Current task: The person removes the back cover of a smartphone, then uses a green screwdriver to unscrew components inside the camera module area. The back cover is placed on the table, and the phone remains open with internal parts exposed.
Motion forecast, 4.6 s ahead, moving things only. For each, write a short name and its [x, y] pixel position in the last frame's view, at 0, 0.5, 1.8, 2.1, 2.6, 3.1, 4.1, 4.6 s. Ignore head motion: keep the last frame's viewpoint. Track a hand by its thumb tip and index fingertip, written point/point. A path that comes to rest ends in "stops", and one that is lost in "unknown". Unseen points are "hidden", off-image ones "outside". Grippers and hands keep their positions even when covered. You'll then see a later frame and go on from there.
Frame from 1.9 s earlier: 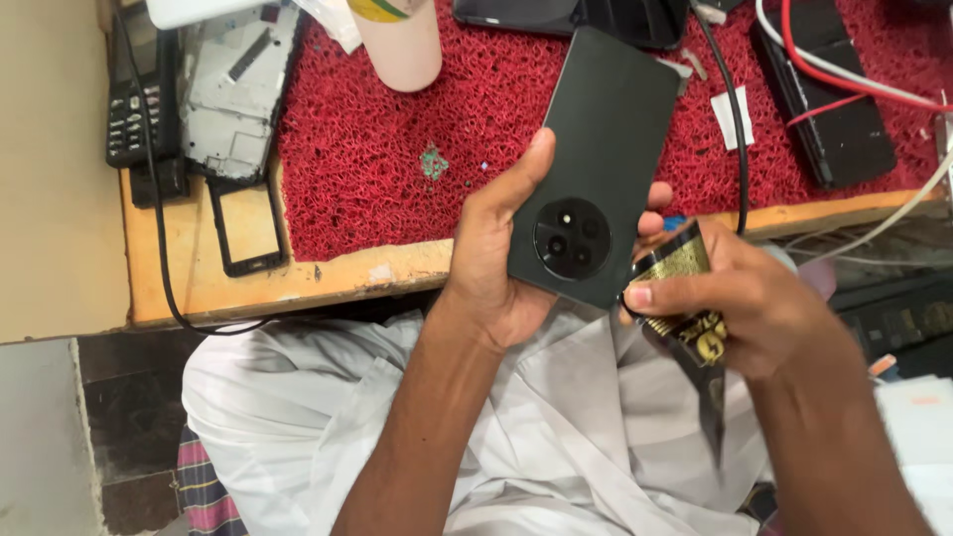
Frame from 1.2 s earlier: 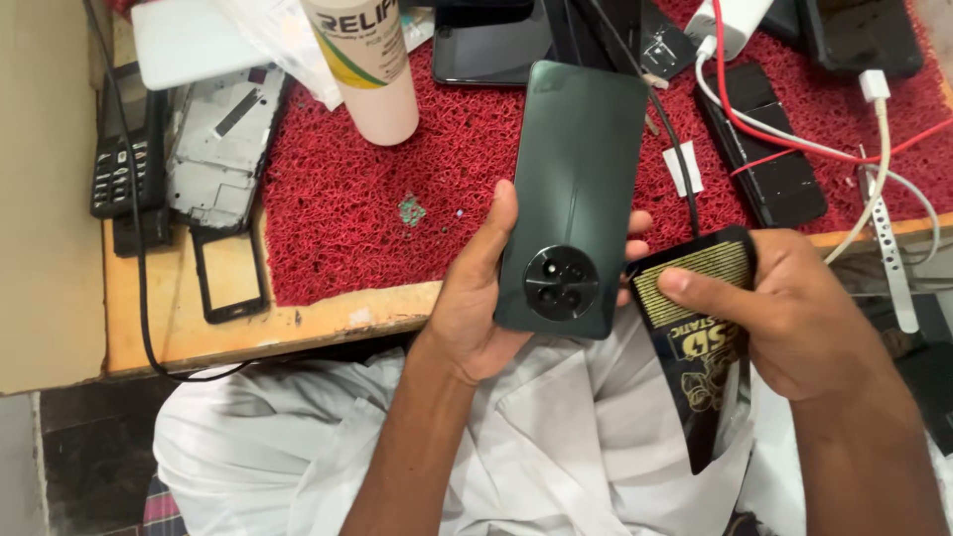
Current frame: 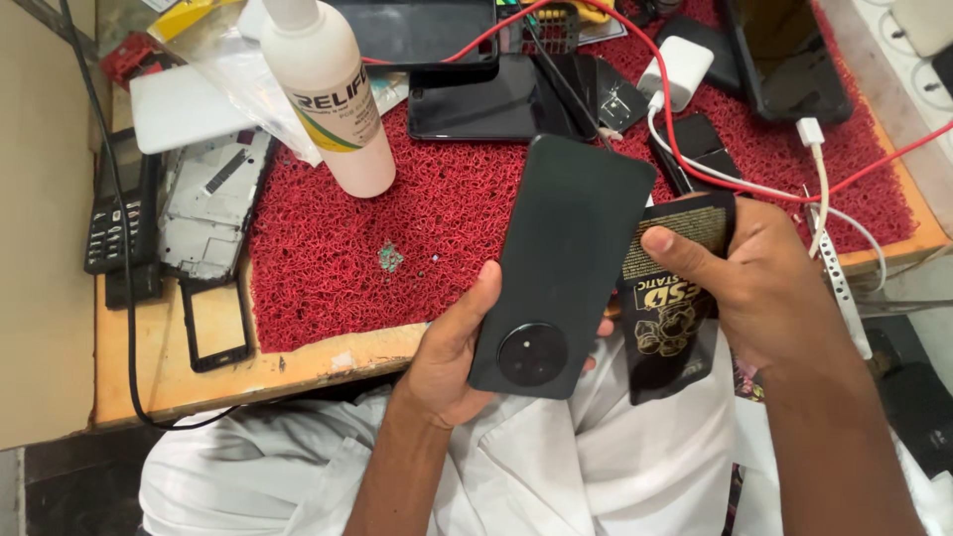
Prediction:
dark green smartphone: [561, 268] [531, 274] [549, 273] [550, 277] [548, 270] stops
black sheet with gold ESD print: [673, 295] [654, 383] [704, 294] [706, 282] [690, 317] [682, 326] [666, 348] [673, 347]
left hand: [485, 261]/[578, 268] [468, 249]/[564, 254] [476, 253]/[585, 251] [477, 252]/[585, 251] [474, 250]/[577, 248] [473, 248]/[576, 248] [471, 247]/[566, 257] [470, 251]/[569, 256]
right hand: [655, 242]/[645, 238] [614, 366]/[598, 340] [690, 218]/[683, 222] [681, 199]/[676, 206] [661, 243]/[657, 246] [652, 255]/[641, 245] [625, 283]/[615, 284] [643, 277]/[639, 275]

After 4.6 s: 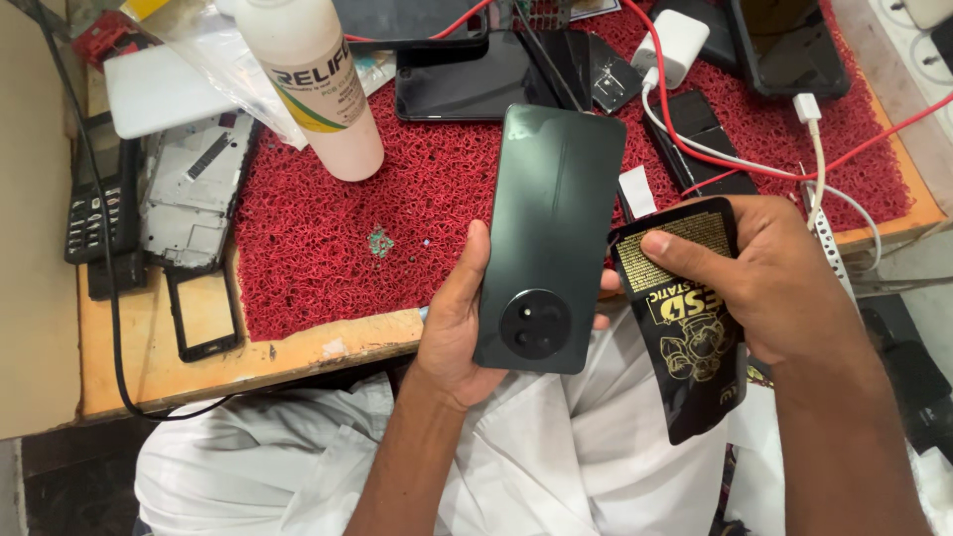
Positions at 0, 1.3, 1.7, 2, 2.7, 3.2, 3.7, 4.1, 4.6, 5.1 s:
dark green smartphone: [549, 240] [551, 236] [552, 236] [560, 239] [604, 298] [605, 318] [524, 291] [344, 316] [395, 334] [404, 335]
black sheet with gold ESD print: [685, 316] [683, 318] [684, 315] [690, 306] [758, 319] [668, 399] [616, 407] [316, 277] stops
left hand: [470, 221]/[575, 223] [470, 220]/[576, 221] [471, 221]/[576, 224] [475, 229]/[581, 227] [516, 319]/[614, 283] [525, 428]/[606, 316] [455, 400]/[502, 285] [260, 345]/[364, 265] [311, 341]/[420, 283] [321, 344]/[430, 283]
right hand: [652, 244]/[648, 242] [651, 248]/[638, 239] [650, 246]/[643, 246] [660, 247]/[649, 241] [748, 285]/[747, 257] [678, 395]/[694, 237] [616, 404]/[575, 282] [493, 109]/[493, 112] [561, 144]/[574, 140] [569, 153]/[595, 136]

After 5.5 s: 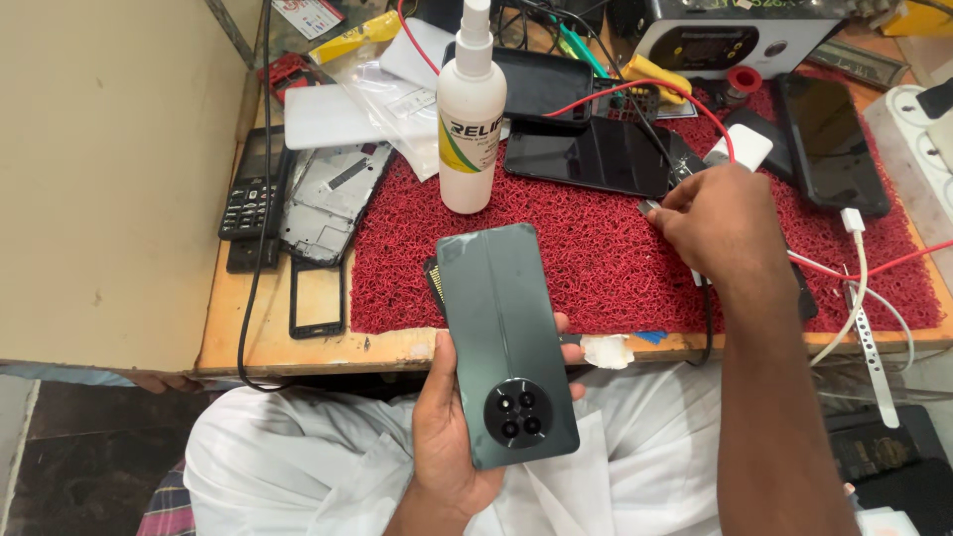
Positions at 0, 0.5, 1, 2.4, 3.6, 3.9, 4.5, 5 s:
dark green smartphone: [508, 345] [506, 342] [496, 335] [500, 341] [510, 349] [513, 356] [523, 370] [523, 372]
small metal razor blade: [651, 208] [652, 209] [613, 305] [583, 335] [580, 344] [584, 384] [614, 347] [614, 351]
left hand: [436, 332]/[532, 304] [438, 332]/[530, 300] [428, 336]/[524, 301] [442, 359]/[507, 320] [457, 363]/[534, 328] [448, 359]/[545, 329] [456, 385]/[560, 352] [455, 385]/[561, 358]
right hand: [649, 218]/[668, 211] [651, 221]/[669, 213] [619, 328]/[615, 299] [580, 352]/[574, 337] [589, 362]/[596, 349] [592, 376]/[582, 370] [620, 362]/[619, 341] [616, 365]/[614, 347]

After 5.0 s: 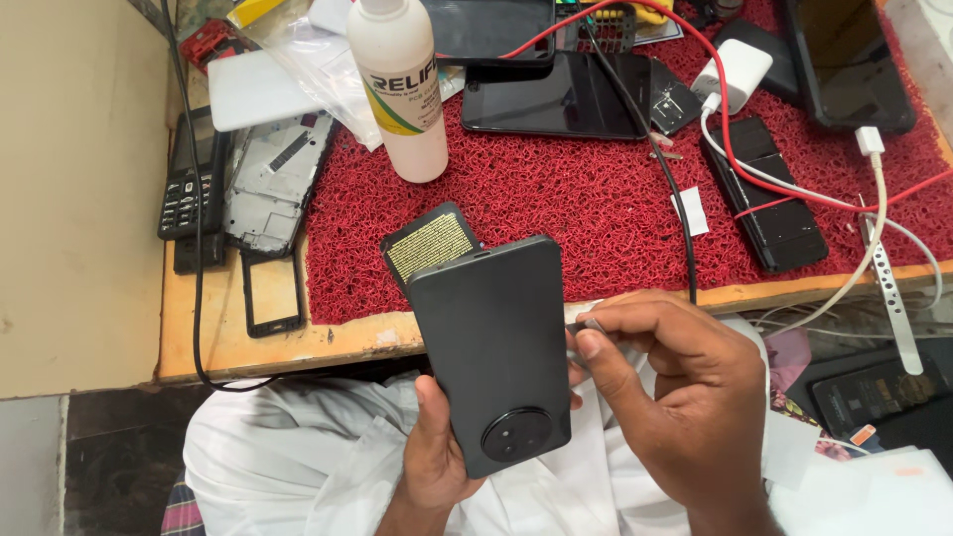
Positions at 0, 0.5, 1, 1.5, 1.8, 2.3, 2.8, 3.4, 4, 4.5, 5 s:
dark green smartphone: [491, 354] [502, 366] [497, 369] [505, 360] [508, 311] [528, 245] [533, 200] [498, 221] [495, 227] [526, 237] [540, 251]
small metal razor blade: [584, 326] [585, 333] [612, 350] [607, 352] [604, 340] [639, 266] [664, 314] [627, 170] stops
plain black plastic sheet: hidden hidden hidden hidden hidden hidden hidden hidden [661, 269] [669, 180] [696, 196]
left hand: [414, 377]/[534, 334] [450, 437]/[490, 361] [414, 413]/[542, 353] [431, 392]/[537, 357] [446, 317]/[543, 309] [460, 213]/[516, 198] [592, 229]/[537, 100] [534, 226]/[506, 114] [516, 263]/[506, 132] [567, 277]/[501, 151] [575, 285]/[515, 166]
right hand: [589, 341]/[586, 320] [584, 345]/[579, 329] [603, 364]/[596, 352] [608, 366]/[574, 341] [580, 312]/[560, 294] [586, 238]/[571, 208] [619, 285]/[585, 213] [607, 213]/[627, 181] [730, 310]/[726, 261] [714, 262]/[720, 226] [722, 263]/[747, 221]

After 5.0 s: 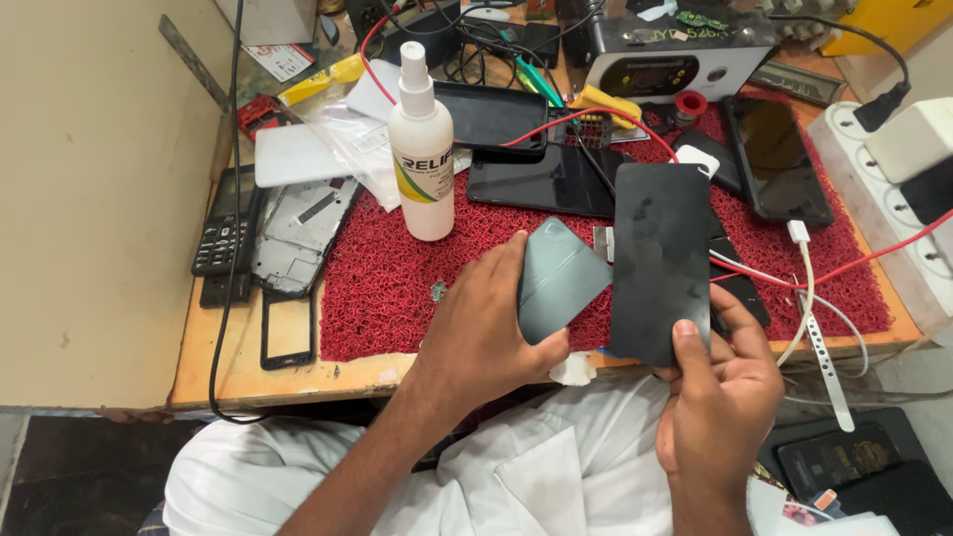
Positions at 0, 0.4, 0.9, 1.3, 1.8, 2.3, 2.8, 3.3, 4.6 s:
dark green smartphone: [529, 305] [531, 307] [538, 319] [544, 318] [529, 311] [533, 290] [532, 301] [526, 300] [516, 278]
plain black plastic sheet: [661, 265] [628, 278] [624, 268] [595, 249] [586, 291] [562, 291] [557, 291] [554, 296] [618, 353]
left hand: [558, 336]/[510, 232] [562, 340]/[514, 234] [549, 361]/[536, 249] [556, 371]/[548, 247] [470, 393]/[432, 274] [492, 352]/[457, 282] [448, 355]/[462, 277] [448, 361]/[464, 275] [537, 354]/[459, 295]
right hand: [683, 323]/[704, 289] [656, 333]/[677, 289] [641, 262]/[620, 250] [606, 255]/[588, 249] [620, 267]/[598, 248] [662, 234]/[574, 264] [686, 249]/[577, 264] [649, 243]/[574, 262] [576, 322]/[573, 252]

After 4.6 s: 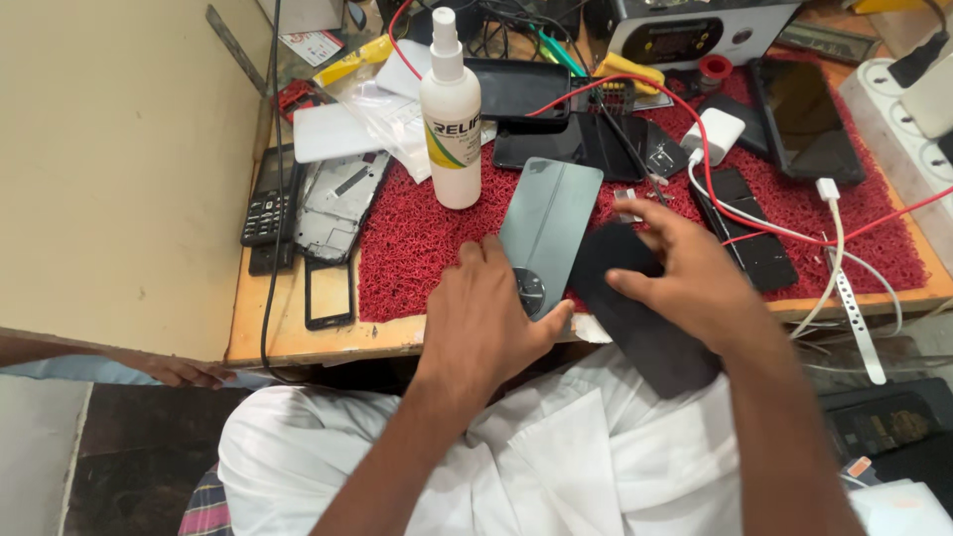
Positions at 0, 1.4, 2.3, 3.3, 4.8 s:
dark green smartphone: [542, 238] [546, 249] [536, 243] [550, 258] [547, 243]
plain black plastic sheet: [643, 308] [642, 405] [696, 387] [724, 256] [654, 198]
left hand: [563, 310]/[488, 257] [530, 351]/[596, 288] [602, 300]/[596, 268] [481, 243]/[524, 208] [620, 311]/[509, 231]
right hand: [601, 279]/[598, 213] [582, 340]/[591, 338] [625, 315]/[630, 321] [631, 229]/[633, 218] [575, 178]/[567, 170]

